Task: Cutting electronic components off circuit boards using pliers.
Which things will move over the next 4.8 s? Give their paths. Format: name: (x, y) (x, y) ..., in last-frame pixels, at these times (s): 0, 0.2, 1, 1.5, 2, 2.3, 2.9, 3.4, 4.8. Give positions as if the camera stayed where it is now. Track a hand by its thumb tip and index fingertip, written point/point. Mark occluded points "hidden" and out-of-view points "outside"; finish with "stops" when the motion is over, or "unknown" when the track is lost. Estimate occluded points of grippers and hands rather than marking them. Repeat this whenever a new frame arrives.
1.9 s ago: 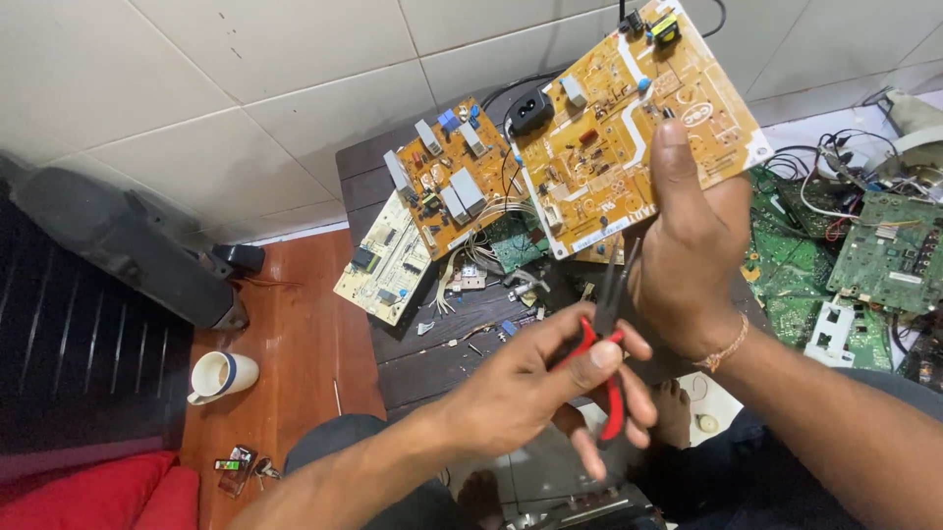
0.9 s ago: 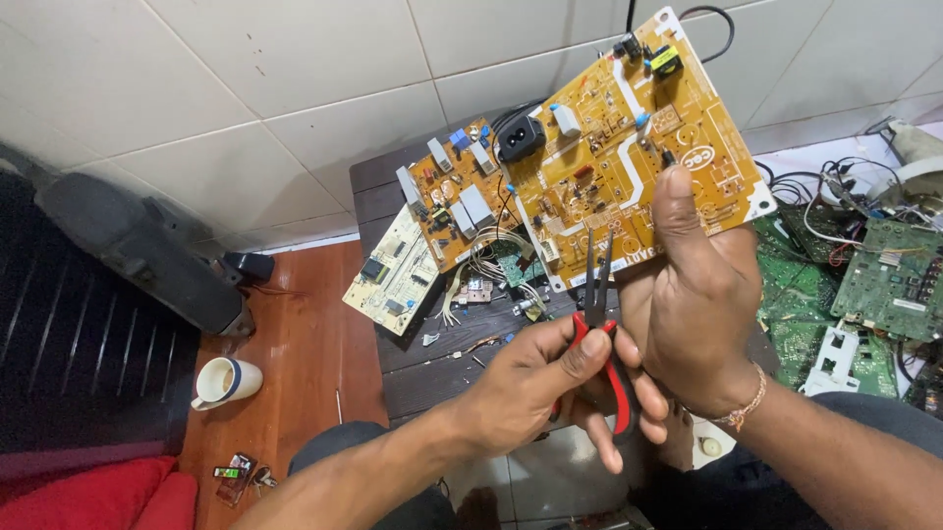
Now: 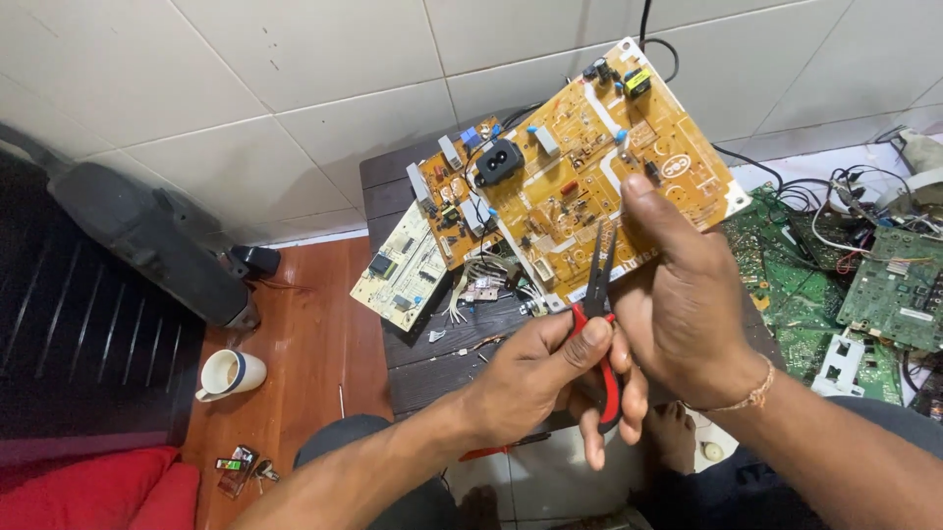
yellow circuit board with white corners and black power socket: (607, 174) (608, 163) (587, 187) (566, 178) (556, 167) (549, 173) (607, 148) (663, 141) (608, 197)
red-handled needle-nose pliers: (594, 317) (585, 308) (566, 308) (553, 310) (545, 309) (559, 330) (560, 338) (572, 349) (519, 290)
left hand: (605, 329)/(625, 374) (598, 316)/(619, 355) (614, 330)/(612, 349) (598, 322)/(573, 363) (586, 331)/(550, 369) (595, 374)/(550, 405) (591, 372)/(558, 400) (592, 360)/(589, 382) (537, 300)/(503, 313)
right hand: (632, 183)/(622, 181) (627, 182)/(638, 271) (580, 207)/(615, 272) (571, 218)/(555, 236) (554, 224)/(525, 225) (574, 228)/(571, 244) (624, 188)/(629, 181) (668, 159)/(659, 149) (626, 191)/(602, 163)

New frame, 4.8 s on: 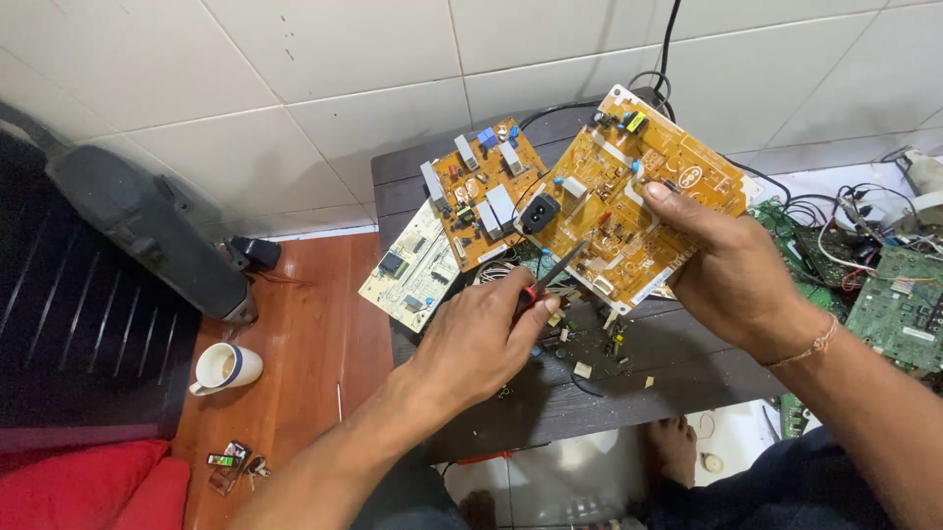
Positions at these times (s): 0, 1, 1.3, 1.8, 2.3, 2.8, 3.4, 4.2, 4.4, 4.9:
yellow circuit board with white corners and black power socket: (631, 199) (623, 213) (615, 201) (602, 218) (618, 200) (611, 208) (603, 215) (617, 225) (619, 224) (636, 221)
red-handled needle-nose pliers: (535, 290) (543, 305) (550, 300) (544, 288) (551, 293) (563, 293) (551, 295) (547, 308) (552, 317) (527, 294)
left hand: (553, 301)/(517, 312) (569, 311)/(562, 340) (567, 301)/(562, 352) (551, 265)/(564, 330) (557, 271)/(574, 336) (562, 267)/(620, 328) (554, 261)/(560, 327) (564, 304)/(564, 359) (575, 317)/(565, 363) (550, 295)/(537, 339)
right hand: (651, 193)/(625, 164) (643, 211)/(614, 192) (650, 201)/(609, 163) (618, 221)/(599, 212) (635, 206)/(618, 191) (625, 222)/(627, 315) (599, 244)/(622, 282) (615, 213)/(605, 221) (620, 215)/(609, 217) (634, 196)/(617, 200)

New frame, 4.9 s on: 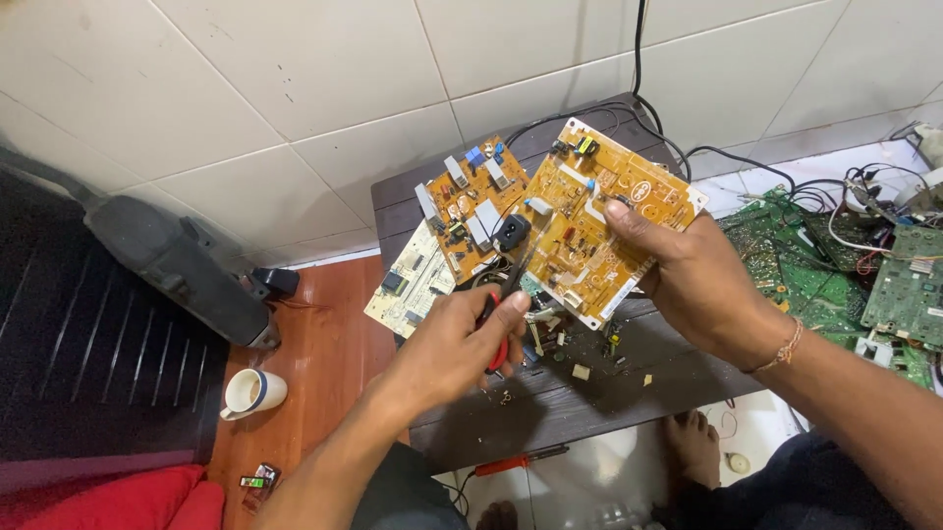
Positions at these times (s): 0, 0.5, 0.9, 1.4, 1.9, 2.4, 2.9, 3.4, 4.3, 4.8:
yellow circuit board with white corners and black power socket: (601, 221) (611, 206) (605, 220) (609, 227) (598, 228) (619, 227) (616, 231) (614, 234) stops
red-handled needle-nose pliers: (504, 299) (517, 317) (523, 314) (530, 311) (531, 316) (535, 320) stops
left hand: (524, 298)/(519, 341) (533, 310)/(536, 365) (537, 320)/(516, 339) (541, 322)/(522, 323) (551, 333)/(529, 336) (552, 335)/(529, 331) (548, 333)/(521, 335) (550, 336)/(522, 333) (544, 337)/(526, 338) (547, 338)/(532, 343)
right hand: (592, 197)/(585, 202) (618, 179)/(596, 175) (581, 205)/(588, 218) (618, 216)/(627, 244) (609, 233)/(612, 254) (613, 214)/(629, 242) (610, 219)/(610, 235) (611, 221)/(602, 217) (603, 237)/(619, 304) (612, 219)/(601, 207)

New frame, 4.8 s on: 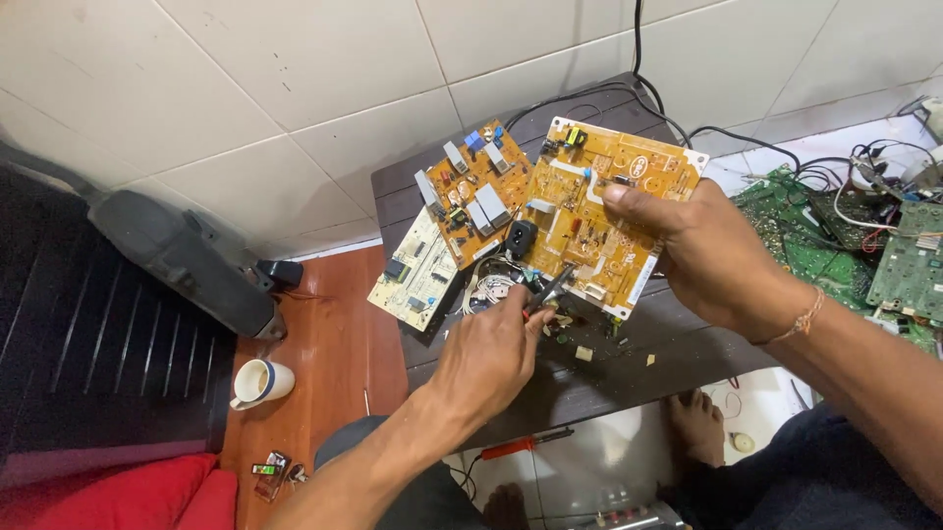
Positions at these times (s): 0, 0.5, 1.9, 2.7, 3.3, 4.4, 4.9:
yellow circuit board with white corners and black power socket: (607, 213) (606, 215) (594, 212) (585, 225) (589, 216) (589, 197) (575, 210)
red-handled needle-nose pliers: (533, 305) (530, 297) (520, 292) (525, 306) (490, 286) (509, 311) (503, 299)
left hand: (545, 317)/(530, 322) (532, 302)/(524, 307) (521, 295)/(514, 302) (534, 312)/(519, 326) (509, 285)/(492, 311) (533, 308)/(531, 349) (518, 294)/(523, 351)
right hand: (606, 194)/(596, 183) (611, 192)/(603, 196) (586, 187)/(608, 224) (571, 201)/(596, 246) (577, 184)/(573, 183) (620, 230)/(608, 200) (601, 254)/(598, 218)

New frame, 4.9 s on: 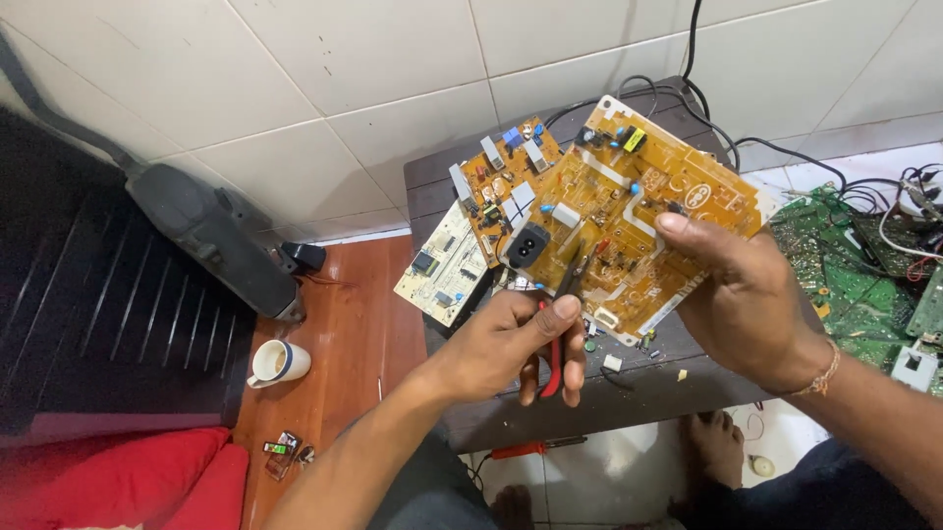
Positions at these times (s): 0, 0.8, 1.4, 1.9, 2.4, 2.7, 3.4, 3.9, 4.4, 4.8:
yellow circuit board with white corners and black power socket: (634, 218) (624, 215) (628, 217) (631, 227) (625, 212) (612, 201) (612, 196) (632, 195) (641, 189) (634, 208)
red-handled needle-nose pliers: (557, 306) (541, 290) (548, 301) (556, 313) (567, 303) (558, 294) (549, 297) (560, 301) (545, 297) (540, 285)
left hand: (577, 304)/(574, 362) (564, 292)/(545, 326) (561, 296)/(545, 350) (591, 309)/(548, 365) (600, 288)/(566, 344) (586, 264)/(566, 332) (579, 269)/(569, 327) (594, 289)/(583, 336) (565, 292)/(557, 313) (537, 306)/(536, 301)
right hand: (657, 265)/(659, 228) (631, 218)/(622, 207) (652, 221)/(629, 174) (628, 233)/(636, 215) (603, 222)/(659, 265) (587, 199)/(609, 255) (599, 183)/(606, 218) (627, 179)/(630, 221) (615, 163)/(643, 207) (604, 170)/(638, 207)

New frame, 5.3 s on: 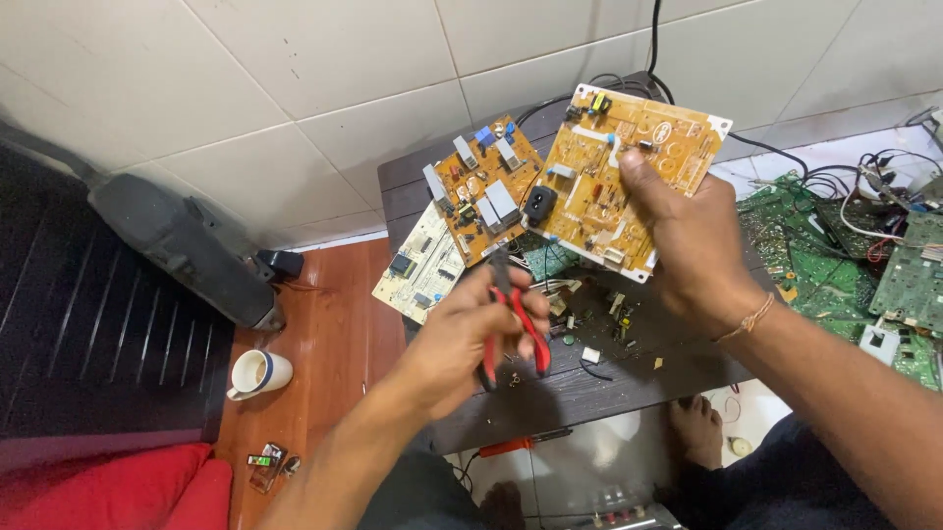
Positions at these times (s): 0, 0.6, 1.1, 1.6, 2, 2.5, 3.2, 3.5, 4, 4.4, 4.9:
yellow circuit board with white corners and black power socket: (628, 180) (657, 157) (660, 157) (646, 159) (634, 164) (631, 175) (610, 182) (600, 185) (596, 191) (574, 192) (547, 163)
red-handled needle-nose pliers: (505, 299) (492, 269) (519, 287) (576, 313) (559, 301) (550, 298) (554, 290) (542, 279) (537, 282) (529, 276) (511, 258)
left hand: (519, 322)/(525, 278) (522, 287)/(507, 207) (538, 296)/(561, 279) (595, 331)/(619, 321) (576, 312)/(602, 334) (564, 304)/(586, 329) (565, 292)/(599, 327) (551, 281)/(582, 321) (559, 281)/(559, 325) (563, 261)/(557, 312) (542, 241)/(539, 289)
right hand: (621, 148)/(636, 177) (663, 135)/(652, 132) (671, 135)/(660, 128) (661, 145)/(644, 133) (640, 155)/(628, 136) (635, 163)/(634, 205) (622, 184)/(622, 172) (611, 191)/(605, 172) (606, 194)/(604, 204) (555, 179)/(584, 185) (522, 162)/(551, 210)

